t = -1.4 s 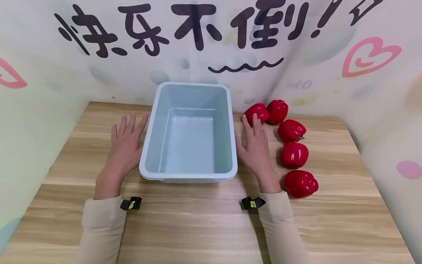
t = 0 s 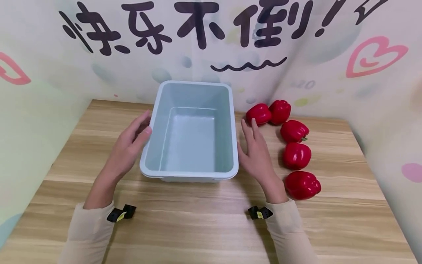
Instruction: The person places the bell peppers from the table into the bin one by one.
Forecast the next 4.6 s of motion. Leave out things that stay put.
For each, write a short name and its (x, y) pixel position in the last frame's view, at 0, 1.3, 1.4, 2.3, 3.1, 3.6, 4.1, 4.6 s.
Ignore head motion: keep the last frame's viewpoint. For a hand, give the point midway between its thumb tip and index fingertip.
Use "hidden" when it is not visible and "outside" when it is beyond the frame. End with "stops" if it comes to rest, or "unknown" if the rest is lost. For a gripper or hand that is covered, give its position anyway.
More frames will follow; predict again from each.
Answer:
left hand: (151, 120) (158, 143) (158, 144) (160, 147) stops
right hand: (237, 131) (250, 141) (252, 143) (271, 155) (295, 166) (307, 175) (311, 183) (317, 193)

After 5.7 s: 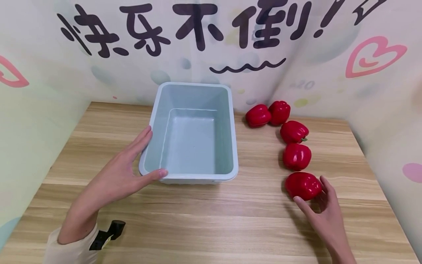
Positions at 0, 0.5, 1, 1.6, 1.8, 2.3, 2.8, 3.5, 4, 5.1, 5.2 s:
red bell pepper: (303, 186) (303, 186) (303, 185) (302, 185) (303, 186) (307, 186) (311, 187) (306, 177) (299, 167) (273, 154) (271, 154)
right hand: (308, 186) (301, 180) (299, 178) (297, 176) (298, 176) (302, 176) (306, 176) (300, 168) (292, 158) (265, 147) (263, 147)

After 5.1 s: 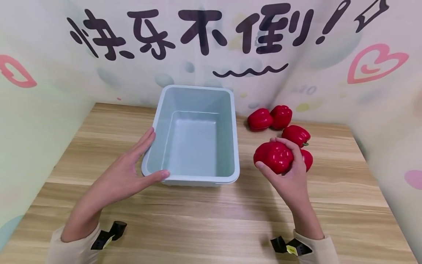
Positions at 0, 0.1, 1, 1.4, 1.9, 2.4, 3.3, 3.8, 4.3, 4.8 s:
red bell pepper: (274, 158) (271, 156) (257, 156) (250, 157) (246, 160) (242, 161) (230, 160) (214, 156) (185, 164) (185, 164)
right hand: (266, 151) (265, 150) (248, 151) (242, 153) (234, 157) (233, 158) (217, 161) (215, 162) (221, 157) (240, 153)

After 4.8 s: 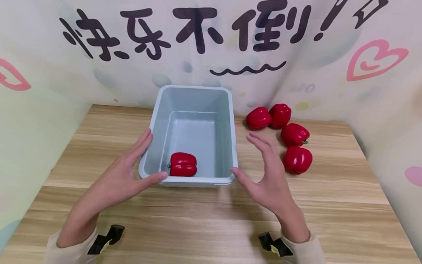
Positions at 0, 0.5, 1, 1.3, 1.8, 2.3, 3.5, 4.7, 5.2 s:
red bell pepper: (298, 160) (298, 160) (298, 160) (298, 160) (298, 160) (298, 160) (298, 156) (301, 154) (304, 153)
right hand: (239, 153) (270, 155) (291, 167) (301, 170) (305, 167) (304, 162) (295, 149) (297, 148) (300, 144)

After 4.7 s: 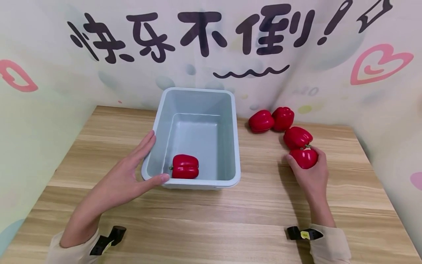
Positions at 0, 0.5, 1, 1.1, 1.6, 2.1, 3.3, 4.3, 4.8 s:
red bell pepper: (304, 158) (307, 156) (303, 152) (300, 151) (288, 151) (276, 156) (246, 162) (237, 162) (237, 163)
right hand: (300, 151) (303, 147) (297, 142) (294, 142) (281, 141) (269, 147) (236, 158) (227, 159) (227, 159)

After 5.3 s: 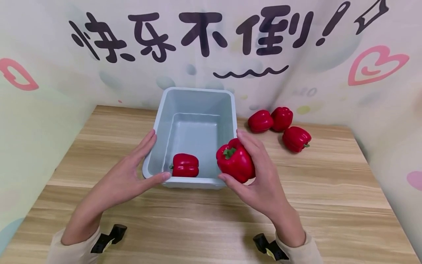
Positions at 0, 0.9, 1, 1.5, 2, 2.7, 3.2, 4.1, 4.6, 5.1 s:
red bell pepper: (235, 161) (209, 161) stops
right hand: (228, 157) (227, 154) (227, 155) (231, 154) (238, 153) (263, 156) (278, 160) (308, 162) (318, 158) (317, 152)

